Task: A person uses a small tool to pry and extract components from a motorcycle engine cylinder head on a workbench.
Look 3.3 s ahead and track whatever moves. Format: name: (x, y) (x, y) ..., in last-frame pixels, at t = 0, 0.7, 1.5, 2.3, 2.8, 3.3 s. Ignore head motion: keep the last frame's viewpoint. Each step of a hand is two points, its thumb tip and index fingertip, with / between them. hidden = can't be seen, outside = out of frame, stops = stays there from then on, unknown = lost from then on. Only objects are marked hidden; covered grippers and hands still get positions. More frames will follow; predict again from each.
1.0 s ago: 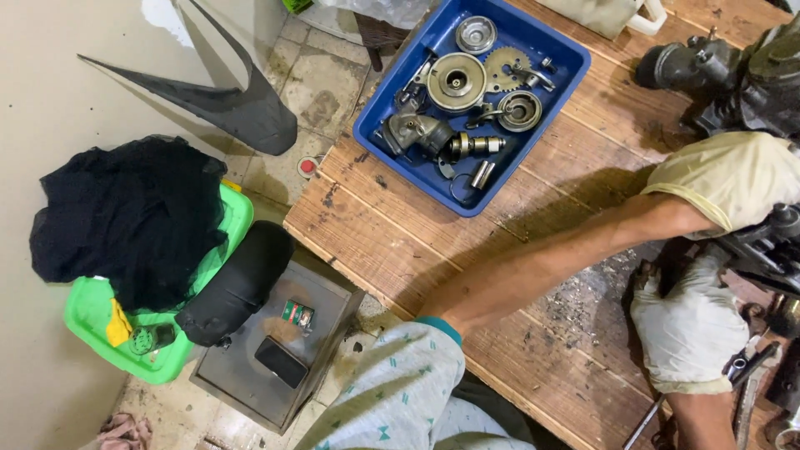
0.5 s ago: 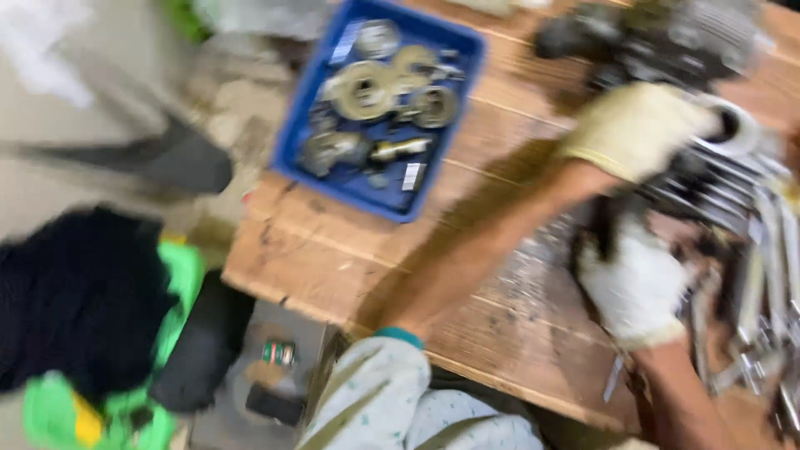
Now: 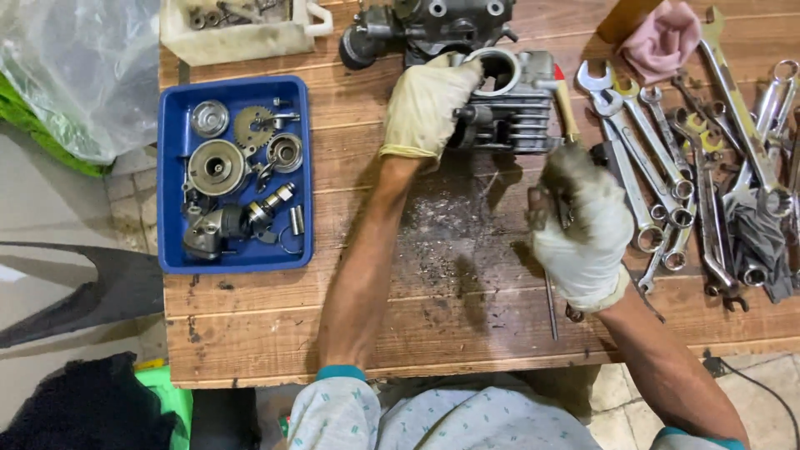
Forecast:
finned silver cylinder head: (506, 103) (505, 103) (467, 143) (468, 143) (444, 144) (456, 150)
left hand: (503, 103)/(512, 92) (468, 69)/(469, 65) (446, 100)/(457, 113) (451, 166)/(423, 122) (379, 118)/(371, 103) (401, 152)/(357, 108)
right hand: (534, 183)/(538, 174) (534, 149)/(566, 92) (502, 204)/(528, 120) (495, 205)/(502, 169) (456, 250)/(459, 214) (515, 268)/(523, 233)

